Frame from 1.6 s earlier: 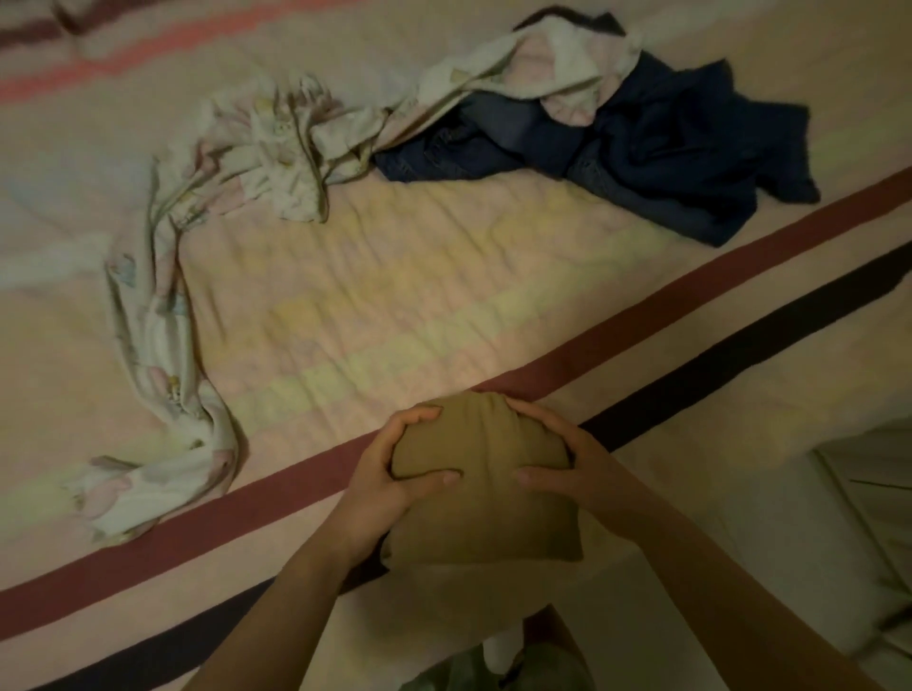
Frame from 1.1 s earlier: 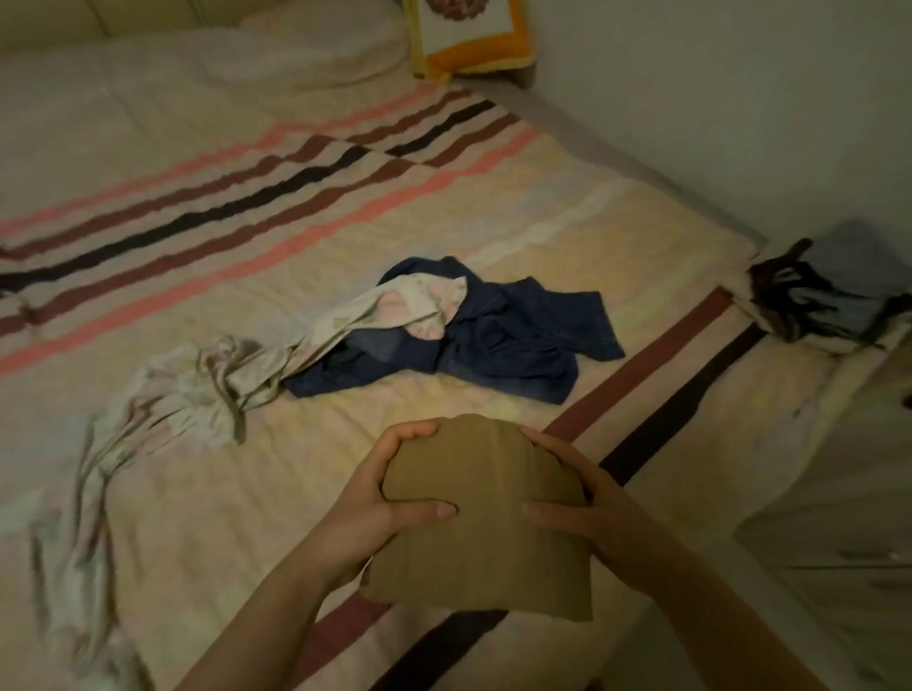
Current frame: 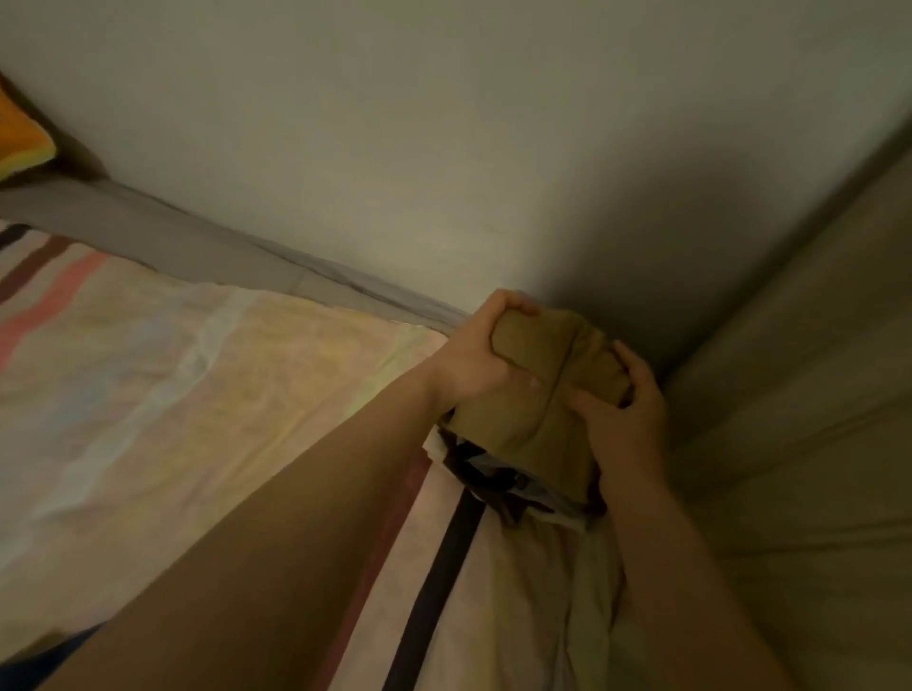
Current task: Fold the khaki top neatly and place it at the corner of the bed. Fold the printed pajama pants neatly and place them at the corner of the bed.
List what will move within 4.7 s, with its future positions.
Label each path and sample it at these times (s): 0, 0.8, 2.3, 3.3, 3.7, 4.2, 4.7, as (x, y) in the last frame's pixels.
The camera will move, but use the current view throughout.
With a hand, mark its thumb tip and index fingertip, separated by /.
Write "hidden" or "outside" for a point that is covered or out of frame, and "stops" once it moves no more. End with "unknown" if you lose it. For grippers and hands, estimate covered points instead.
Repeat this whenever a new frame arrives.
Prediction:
left hand: (541, 378)/(535, 308) (515, 381)/(487, 301) unknown
right hand: (568, 384)/(612, 336) (539, 383)/(590, 336) unknown

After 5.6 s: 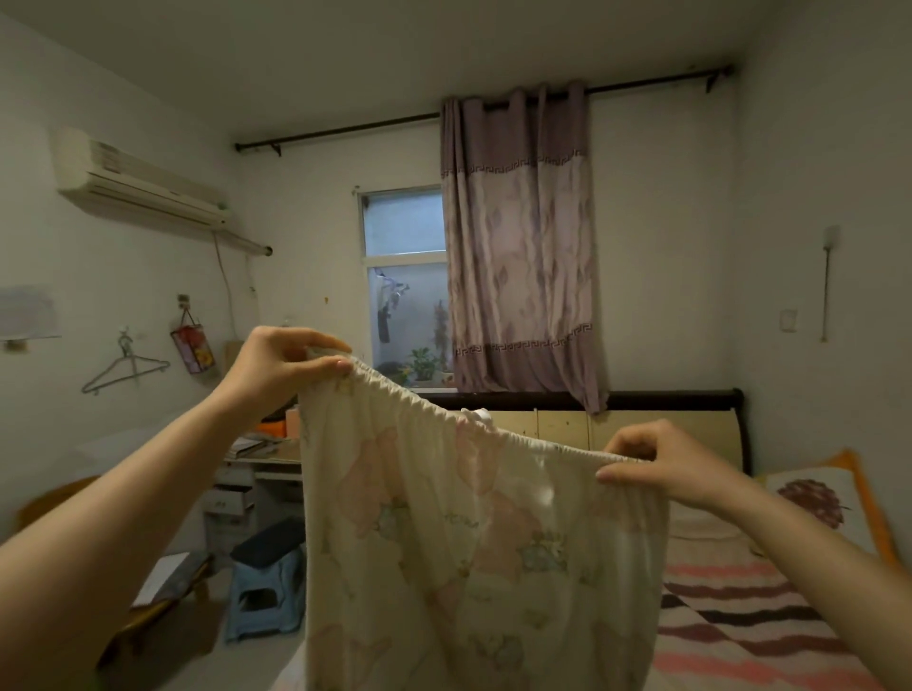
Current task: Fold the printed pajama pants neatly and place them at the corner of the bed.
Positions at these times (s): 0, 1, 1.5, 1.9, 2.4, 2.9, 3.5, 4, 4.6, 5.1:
white printed pajama pants: (477, 577) (522, 570) (377, 665) outside outside (353, 615) (414, 681) outside outside outside
left hand: (350, 362)/(353, 349) (322, 333)/(321, 321) (227, 308)/(218, 283) (105, 308)/(96, 292) (127, 362)/(123, 343) (309, 522)/(309, 512) (380, 584)/(377, 577) (395, 632)/(394, 625) (383, 662)/(373, 644) outside
right hand: (592, 475)/(599, 472) (654, 332)/(653, 305) (582, 317)/(591, 293) (456, 320)/(459, 291) (404, 365)/(405, 337) (448, 538)/(452, 526) (480, 597)/(479, 590) (495, 652)/(494, 646) (446, 650)/(446, 634) (376, 676)/(381, 650)

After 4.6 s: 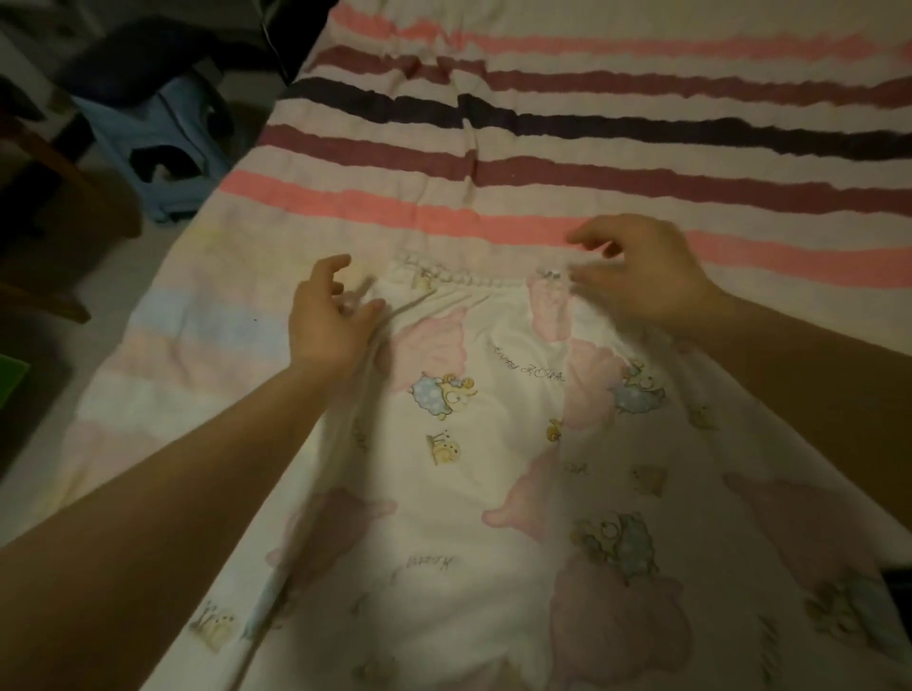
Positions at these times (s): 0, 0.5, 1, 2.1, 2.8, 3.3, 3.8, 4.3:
white printed pajama pants: (520, 520) (465, 557) (505, 564) (645, 596) (662, 632) outside outside outside
left hand: (385, 297)/(350, 254) (323, 423)/(290, 384) (358, 407)/(356, 418) (800, 502)/(789, 499) (826, 537)/(765, 491) outside outside outside
right hand: (569, 273)/(563, 232) (373, 325)/(378, 264) (425, 301)/(427, 272) (718, 346)/(719, 333) (744, 388)/(758, 325) outside/(764, 662) outside outside

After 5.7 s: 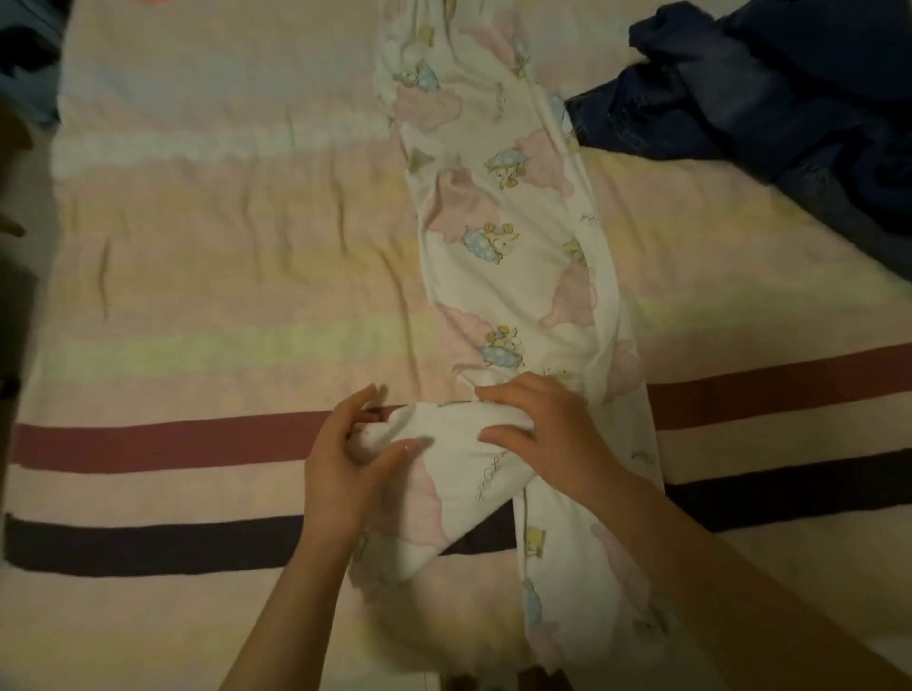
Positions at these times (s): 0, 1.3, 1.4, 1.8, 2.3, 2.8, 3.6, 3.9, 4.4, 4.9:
white printed pajama pants: (520, 299) (556, 340) (562, 344) (547, 340) (521, 341) (512, 315) (505, 226) (502, 227) (501, 232) (500, 239)
left hand: (429, 441)/(390, 388) (695, 636)/(638, 556) (651, 609)/(611, 543) (605, 591)/(601, 523) (518, 655)/(523, 592) (491, 550)/(483, 506) (475, 318)/(484, 304) (470, 287)/(464, 295) (488, 309)/(501, 297) (485, 320)/(483, 278)
right hand: (477, 432)/(475, 388) (682, 538)/(672, 517) (659, 538)/(663, 498) (636, 568)/(647, 512) (586, 623)/(611, 540) (637, 534)/(661, 462) (546, 357)/(544, 294) (535, 300)/(548, 279) (533, 327)/(523, 288) (541, 319)/(532, 285)

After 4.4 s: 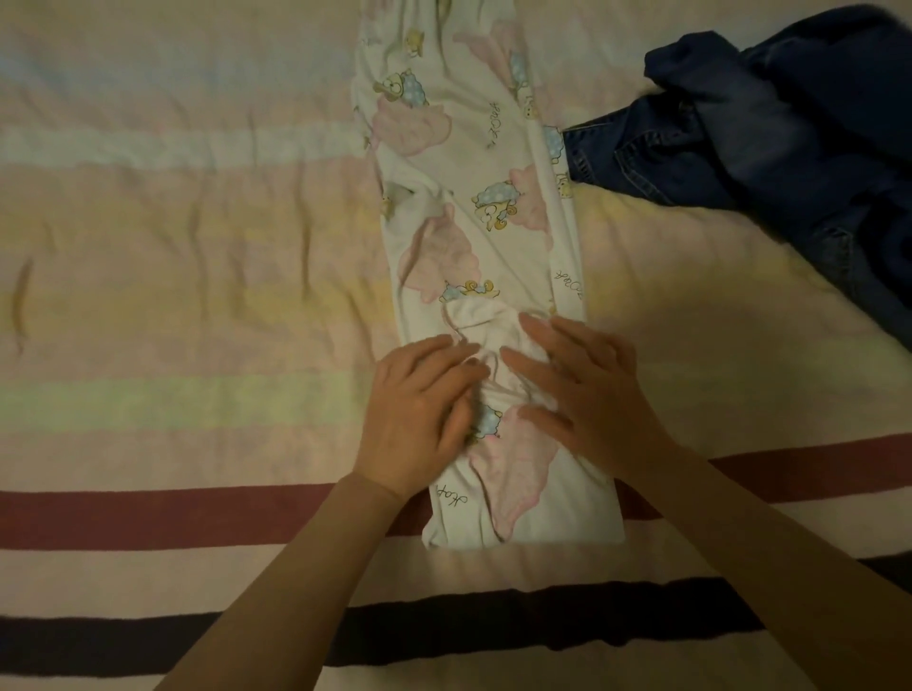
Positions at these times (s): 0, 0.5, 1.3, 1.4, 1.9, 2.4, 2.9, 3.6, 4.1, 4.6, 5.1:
white printed pajama pants: (487, 292) (487, 295) (485, 308) (482, 326) (436, 282) (459, 214) (458, 207) (459, 204) (459, 198) (454, 192) (452, 200)
left hand: (467, 385)/(484, 365) (465, 387)/(465, 336) (460, 534)/(473, 501) (458, 576)/(468, 534) (383, 411)/(387, 389) (402, 184)/(392, 184) (390, 192)/(379, 201) (401, 189)/(395, 193) (368, 180)/(365, 184) (384, 205)/(367, 173) (431, 388)/(412, 287)
right hand: (519, 397)/(510, 353) (528, 387)/(521, 345) (586, 531)/(579, 498) (585, 550)/(591, 523) (547, 391)/(527, 366) (513, 167)/(514, 157) (512, 182)/(511, 174) (514, 196)/(520, 189) (526, 169)/(534, 170) (514, 228)/(515, 193) (516, 376)/(524, 287)

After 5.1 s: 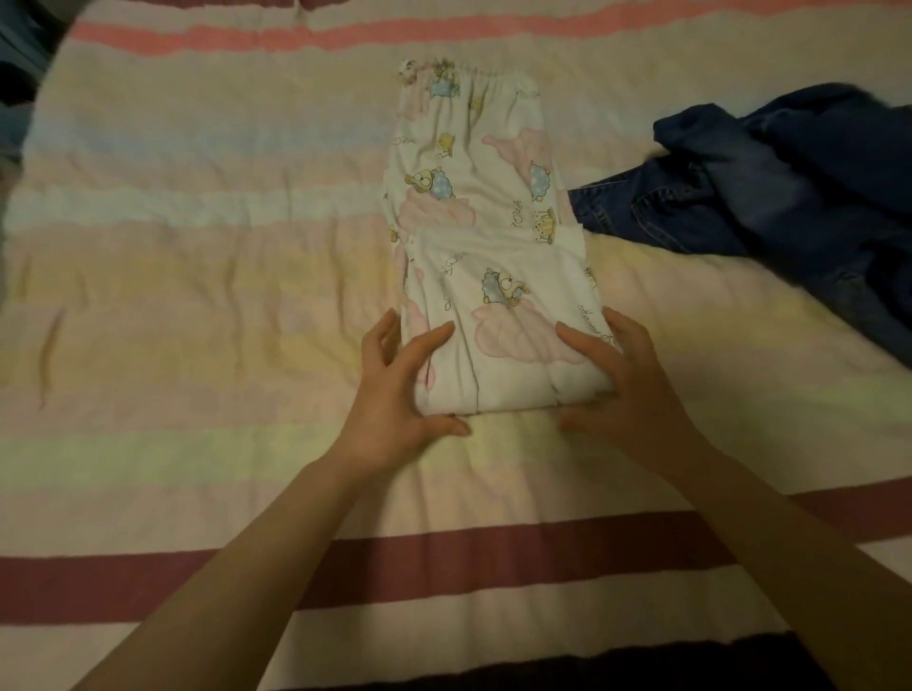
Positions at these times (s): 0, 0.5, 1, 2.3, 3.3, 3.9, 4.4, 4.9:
white printed pajama pants: (492, 249) (485, 311) (475, 388) (478, 304) (474, 319) outside hidden hidden
left hand: (473, 432)/(453, 331) (425, 455)/(429, 418) (389, 485)/(394, 432) (455, 268)/(469, 224) (441, 363)/(429, 264) outside unknown
right hand: (555, 419)/(562, 330) (590, 415)/(560, 388) (594, 451)/(602, 424) (473, 299)/(490, 229) (505, 339)/(525, 260) outside unknown

